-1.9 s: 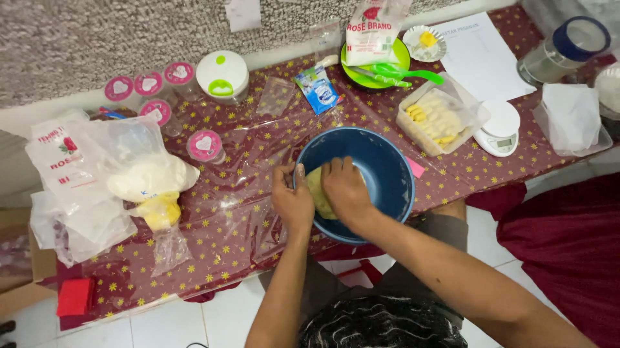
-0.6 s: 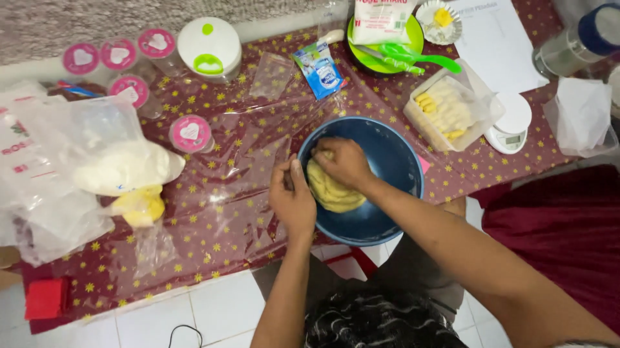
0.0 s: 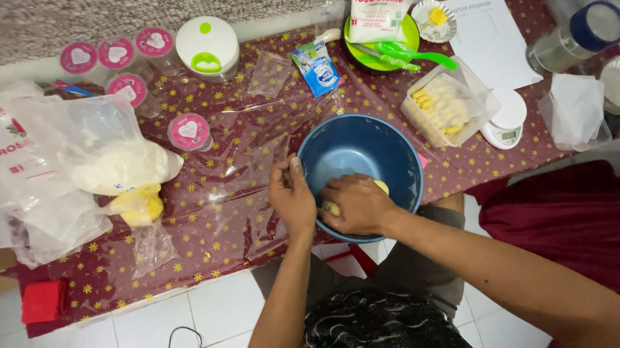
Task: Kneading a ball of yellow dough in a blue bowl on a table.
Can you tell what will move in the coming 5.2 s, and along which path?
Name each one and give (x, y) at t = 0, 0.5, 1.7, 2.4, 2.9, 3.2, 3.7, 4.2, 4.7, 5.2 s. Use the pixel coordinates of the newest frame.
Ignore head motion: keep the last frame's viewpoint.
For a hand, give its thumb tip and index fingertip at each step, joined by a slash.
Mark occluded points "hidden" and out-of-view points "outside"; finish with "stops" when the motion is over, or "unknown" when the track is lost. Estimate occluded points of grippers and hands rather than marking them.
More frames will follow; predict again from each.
ball of yellow dough: (353, 198) (339, 181) (343, 182) (336, 190) (334, 178) (332, 181) (345, 203) (342, 188) (340, 183) (340, 196)
blue plastic mixing bowl: (359, 178) (354, 169) (357, 173) (356, 171) (349, 161) (354, 172) (360, 184) (356, 177) (353, 171) (357, 179)
left hand: (292, 163)/(297, 163) (291, 160)/(297, 159) (287, 165)/(286, 161) (298, 147)/(296, 141) (294, 145)/(295, 134) (294, 150)/(293, 140) (301, 157)/(299, 151) (296, 154)/(296, 147) (300, 155)/(299, 142) (295, 157)/(293, 153)
right hand: (320, 214)/(330, 202) (308, 177)/(312, 172) (341, 177)/(341, 154) (318, 178)/(324, 175) (306, 153)/(312, 158) (307, 145)/(317, 156) (319, 185)/(333, 191) (311, 203)/(318, 187) (305, 174)/(312, 167) (308, 177)/(319, 177)

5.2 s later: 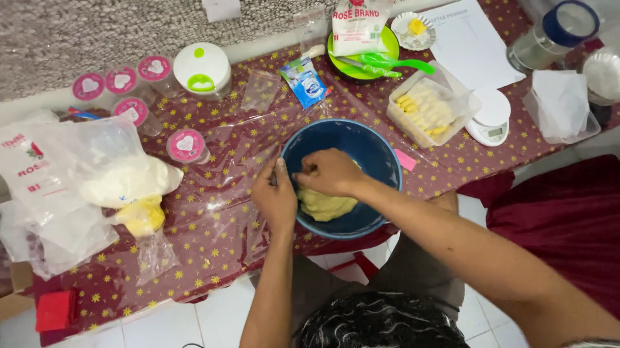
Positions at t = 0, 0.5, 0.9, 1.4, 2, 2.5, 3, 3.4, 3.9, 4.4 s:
ball of yellow dough: (327, 196) (345, 192) (331, 179) (325, 185) (319, 184) (318, 195) (322, 186) (326, 193) (327, 199) (323, 178)
blue plastic mixing bowl: (341, 179) (340, 178) (335, 167) (339, 176) (340, 176) (341, 175) (335, 168) (340, 180) (342, 176) (334, 164)
left hand: (281, 161)/(281, 158) (282, 159)/(282, 154) (280, 154)/(284, 147) (281, 161)/(280, 157) (280, 173)/(280, 167) (282, 176)/(284, 170) (283, 174)/(281, 164) (280, 178)/(278, 174) (281, 175)/(279, 169) (284, 168)/(286, 165)
right hand: (295, 179)/(307, 180) (305, 213)/(310, 203) (295, 185)/(304, 182) (293, 163)/(296, 166) (324, 178)/(324, 157) (296, 189)/(297, 171) (298, 157)/(308, 163) (298, 161)/(307, 165) (297, 189)/(305, 175) (295, 173)/(304, 175)

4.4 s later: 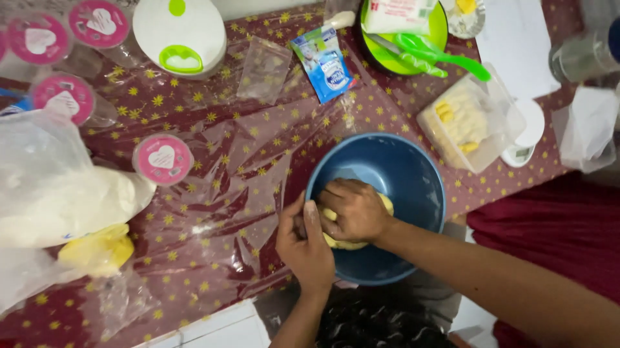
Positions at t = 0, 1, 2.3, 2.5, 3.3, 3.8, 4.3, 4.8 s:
ball of yellow dough: (354, 217) (368, 256) (361, 219) (354, 210) (347, 225) (351, 217) (349, 207) (355, 212)
blue plastic mixing bowl: (375, 208) (382, 232) (386, 226) (392, 228) (381, 211) (384, 212) (381, 208) (386, 218)
left hand: (309, 207)/(307, 196) (308, 225)/(303, 211) (312, 222)/(307, 209) (318, 224)/(315, 209) (308, 215)/(305, 206) (309, 218)/(309, 205) (314, 220)/(305, 204) (310, 221)/(302, 207)
right hand: (318, 207)/(327, 207) (335, 243)/(357, 234) (328, 188)/(325, 176) (356, 215)/(369, 178) (353, 220)/(347, 211) (320, 218)/(327, 189) (321, 172)/(329, 172) (330, 184)/(323, 175)

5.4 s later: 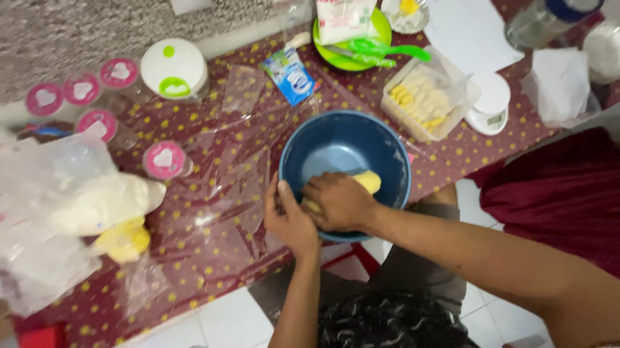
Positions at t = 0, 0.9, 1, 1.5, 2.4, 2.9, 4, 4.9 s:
ball of yellow dough: (344, 192) (329, 181) (332, 189) (337, 187) (330, 195) (321, 177) (335, 197) (338, 211)
blue plastic mixing bowl: (345, 175) (343, 175) (347, 185) (345, 181) (339, 177) (335, 170) (344, 185) (345, 188)
left hand: (280, 184)/(274, 173) (281, 185)/(274, 175) (283, 189)/(277, 178) (280, 190)/(268, 173) (291, 162)/(275, 143) (287, 162)/(278, 145) (275, 174)/(274, 162) (276, 174)/(277, 167)
right hand: (303, 212)/(311, 197) (288, 169)/(297, 169) (291, 161)/(298, 165) (332, 181)/(338, 169) (314, 187)/(326, 182) (293, 156)/(305, 158) (337, 219)/(323, 161) (331, 212)/(333, 194)

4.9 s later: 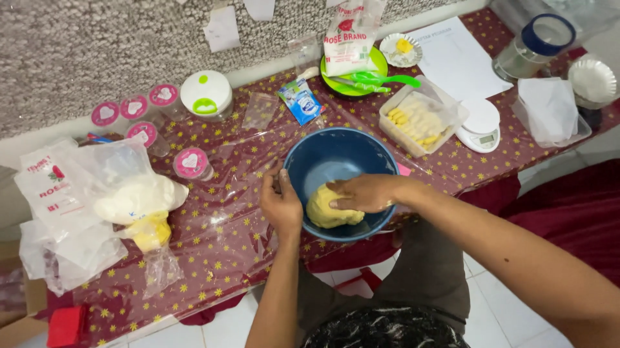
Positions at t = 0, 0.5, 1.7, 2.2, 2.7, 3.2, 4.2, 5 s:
ball of yellow dough: (334, 206) (332, 199) (355, 203) (349, 202) (337, 189) (344, 196) (316, 186) (314, 188)
right hand: (326, 203)/(332, 193) (308, 206)/(315, 199) (334, 201)/(360, 187) (328, 215)/(342, 195) (303, 184)/(315, 175) (307, 167)/(326, 174) (289, 203)/(292, 186) (291, 172)/(298, 178)

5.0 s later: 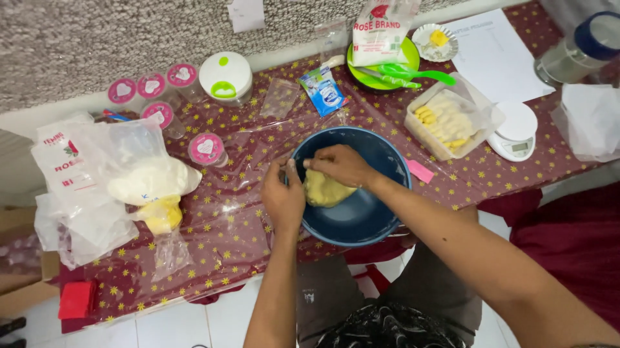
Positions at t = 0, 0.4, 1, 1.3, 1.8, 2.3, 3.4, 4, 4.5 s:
ball of yellow dough: (329, 184) (343, 206) (328, 205) (329, 201) (331, 209) (329, 197) (334, 206) (338, 204) (333, 195)
right hand: (307, 165)/(313, 171) (351, 232)/(335, 166) (334, 205)/(320, 180) (322, 202)/(318, 174) (349, 224)/(323, 202) (324, 193)/(318, 186) (322, 217)/(330, 197) (300, 205)/(312, 195) (298, 172)/(309, 175)

